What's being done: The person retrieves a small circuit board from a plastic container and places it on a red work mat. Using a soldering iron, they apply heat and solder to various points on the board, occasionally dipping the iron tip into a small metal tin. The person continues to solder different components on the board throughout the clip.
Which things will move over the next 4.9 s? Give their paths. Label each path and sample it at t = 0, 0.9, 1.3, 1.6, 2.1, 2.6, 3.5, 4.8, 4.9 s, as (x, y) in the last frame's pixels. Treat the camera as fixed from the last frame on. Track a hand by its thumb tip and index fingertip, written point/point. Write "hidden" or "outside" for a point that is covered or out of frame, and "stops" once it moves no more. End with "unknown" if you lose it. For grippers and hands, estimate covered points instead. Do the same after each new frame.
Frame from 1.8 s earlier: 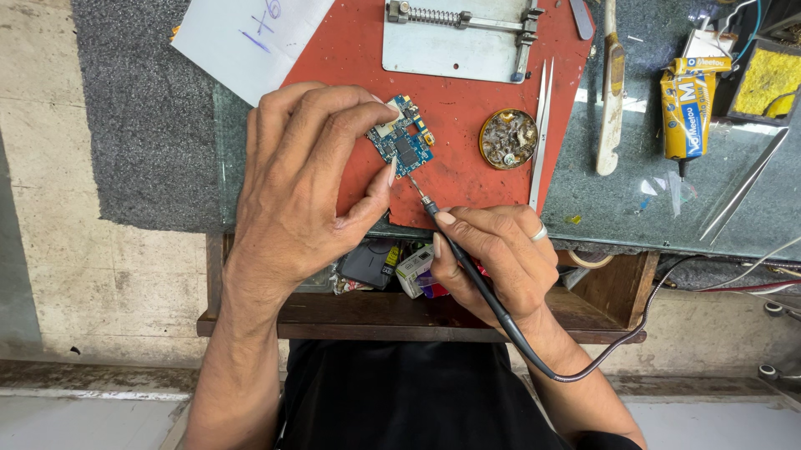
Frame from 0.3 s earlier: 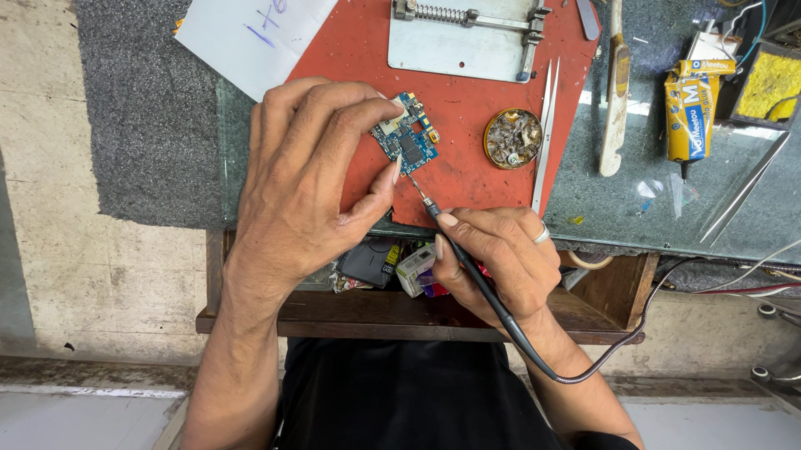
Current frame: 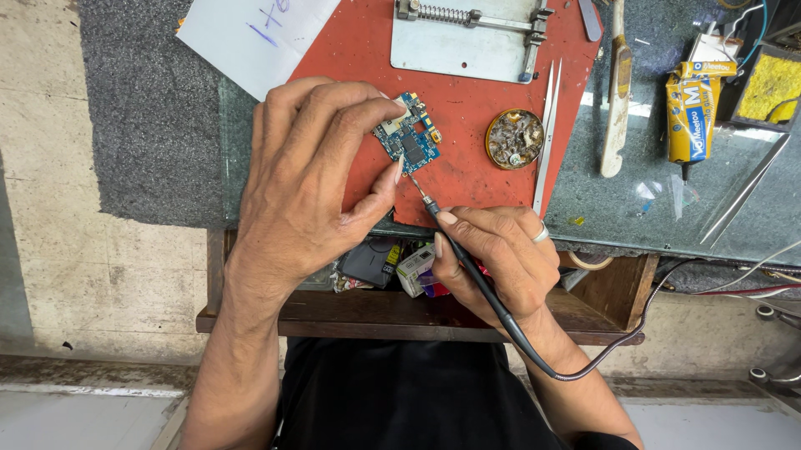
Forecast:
small blue circuit board: (407, 134) (407, 134) (405, 134) (407, 134) (406, 144) (416, 156) (401, 133) (421, 150) (424, 144)
black soldering iron: (476, 278) (478, 277) (481, 278) (484, 277) (533, 287) (589, 279) (569, 233) (537, 270) (534, 283)
left hand: (398, 173)/(395, 113) (397, 172)/(394, 110) (398, 173)/(395, 113) (399, 171)/(394, 110) (364, 150)/(364, 106) (367, 149)/(377, 112) (389, 175)/(379, 93) (411, 195)/(393, 103) (414, 194)/(392, 99)
right hand: (438, 229)/(449, 217) (439, 228)/(451, 215) (441, 230)/(453, 217) (445, 228)/(456, 216) (505, 236)/(522, 225) (556, 215)/(561, 202) (539, 176)/(550, 160) (494, 226)/(502, 211) (490, 231)/(499, 216)

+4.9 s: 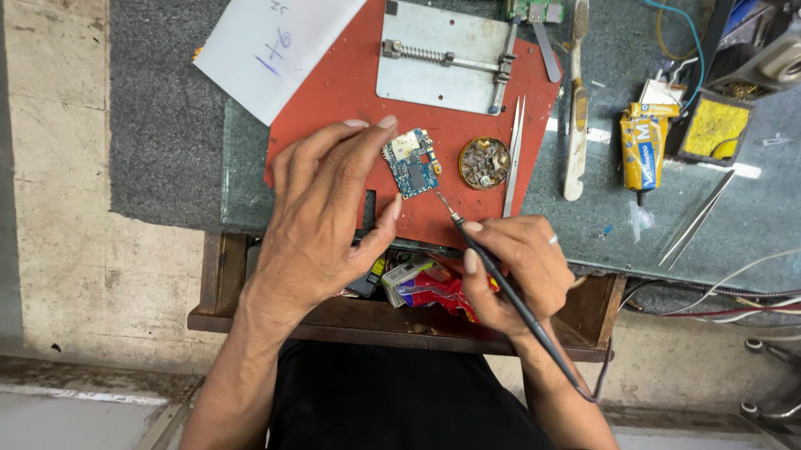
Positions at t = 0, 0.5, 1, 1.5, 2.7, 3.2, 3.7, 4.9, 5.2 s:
small blue circuit board: (412, 162) (423, 169) (397, 182) (381, 156) stops
black soldering iron: (508, 289) (500, 297) (496, 272) (486, 250) (481, 251) (480, 253) stops
left hand: (403, 206)/(385, 123) (404, 222)/(395, 150) (407, 216)/(397, 132) (385, 187)/(364, 114) (390, 188)/(373, 118) stops
right hand: (471, 242)/(477, 228) (475, 246)/(483, 232) (467, 227)/(473, 206) (439, 195)/(451, 185) (436, 194)/(442, 175) (434, 195)/(440, 177) (434, 195)/(439, 177) (432, 196)/(437, 178) (426, 196)/(433, 178)

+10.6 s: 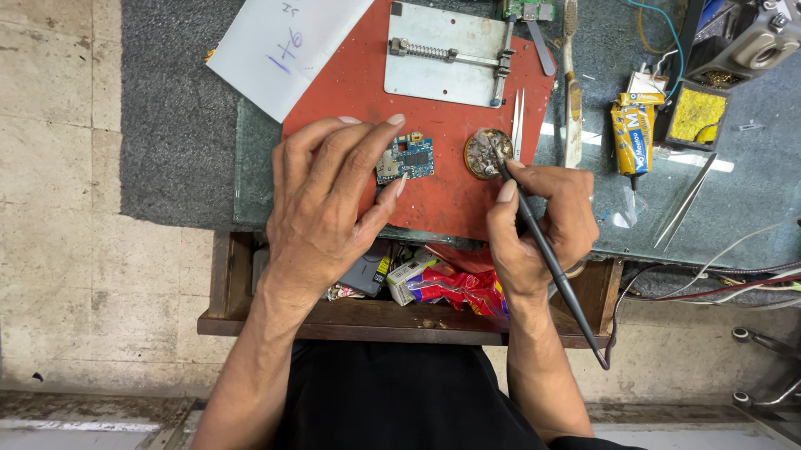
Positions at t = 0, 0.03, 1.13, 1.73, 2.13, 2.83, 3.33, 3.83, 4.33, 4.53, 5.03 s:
black soldering iron: (544, 247) (543, 249) (487, 248) (486, 250) stops
right hand: (507, 184)/(513, 172) (505, 186)/(513, 174) (446, 191)/(456, 180) stops

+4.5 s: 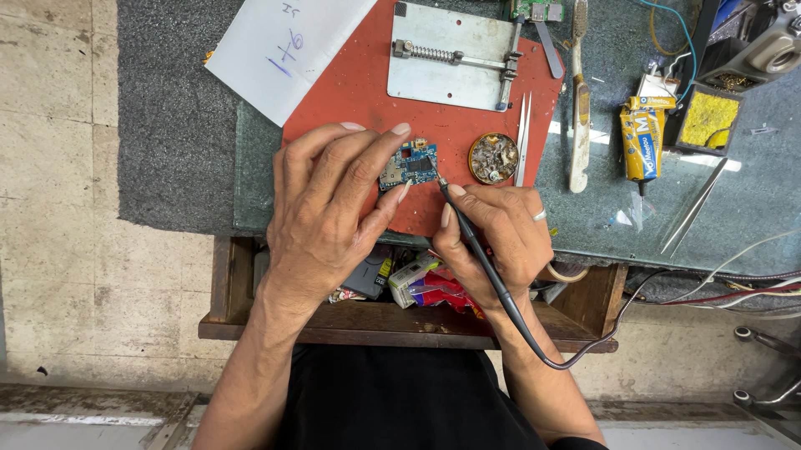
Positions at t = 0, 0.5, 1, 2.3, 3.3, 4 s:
black soldering iron: (486, 264) (486, 263) (486, 263) (487, 263) (525, 259) (485, 269)
right hand: (446, 203)/(454, 191) (446, 203)/(455, 191) (445, 203)/(456, 192) (447, 204)/(456, 191) (498, 190)/(509, 184) (449, 205)/(459, 196)

